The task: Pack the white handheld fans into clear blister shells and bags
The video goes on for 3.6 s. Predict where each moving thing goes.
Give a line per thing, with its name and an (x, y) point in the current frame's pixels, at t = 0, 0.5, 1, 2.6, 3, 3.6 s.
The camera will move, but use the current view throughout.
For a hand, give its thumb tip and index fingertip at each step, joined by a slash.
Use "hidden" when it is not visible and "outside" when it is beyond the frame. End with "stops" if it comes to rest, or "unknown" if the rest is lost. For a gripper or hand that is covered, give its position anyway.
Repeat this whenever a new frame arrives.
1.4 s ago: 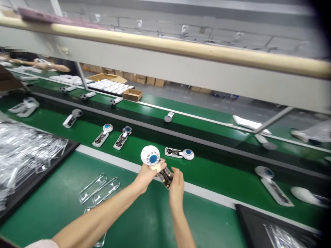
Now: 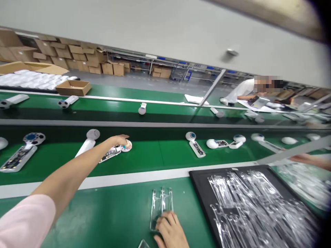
white handheld fan: (117, 149) (128, 165) (166, 183) (126, 151) stops
white handheld fan: (217, 144) (217, 144) (217, 144) (217, 144) (215, 143) (297, 192)
clear plastic shell: (165, 207) (164, 205) (166, 191) (127, 157) stops
clear plastic shell: hidden hidden hidden (165, 200) (193, 196) (198, 178)
left hand: (133, 137)/(131, 138) (137, 149)/(131, 143) (173, 170)/(162, 163) (156, 142)/(145, 132) (189, 143)/(178, 139) (204, 151)/(190, 151)
right hand: (154, 231)/(154, 229) (168, 204)/(164, 206) (165, 198)/(170, 180) (165, 215)/(166, 202) (204, 192)/(198, 183) (195, 180)/(195, 166)

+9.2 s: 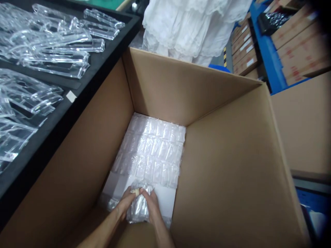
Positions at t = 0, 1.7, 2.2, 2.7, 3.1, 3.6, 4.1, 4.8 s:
bundle of bagged clear shells: (140, 203) (129, 181) (55, 199) hidden hidden hidden hidden hidden
right hand: (147, 184)/(148, 184) (127, 158)/(126, 162) outside unknown

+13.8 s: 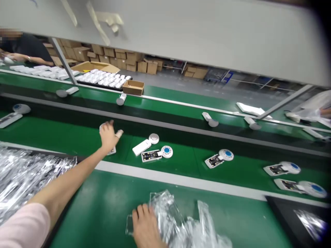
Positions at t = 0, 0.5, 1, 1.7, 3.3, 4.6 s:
white handheld fan: (108, 139) (96, 138) (96, 138) (96, 138) (96, 138) hidden
white handheld fan: (146, 144) (141, 141) (117, 172) (132, 187) (132, 142) (132, 142)
white handheld fan: (157, 154) (157, 154) (157, 154) (157, 154) hidden (142, 186)
clear plastic shell: (134, 225) hidden hidden (138, 208) hidden hidden
clear plastic shell: hidden hidden hidden hidden (151, 192) (157, 207)
left hand: (123, 131)/(114, 123) (151, 141)/(150, 133) (102, 151)/(120, 143) (109, 177)/(132, 144) unknown

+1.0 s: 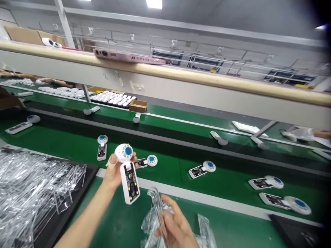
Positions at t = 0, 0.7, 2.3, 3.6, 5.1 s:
white handheld fan: (128, 172) (141, 185) (140, 148) stops
white handheld fan: (146, 162) (146, 162) hidden (147, 181) (155, 148)
white handheld fan: (202, 169) (202, 169) (202, 169) (202, 169) (139, 159)
clear plastic shell: hidden hidden (153, 189) (159, 195) (153, 153)
left hand: (118, 154)/(129, 150) (126, 169)/(140, 150) unknown

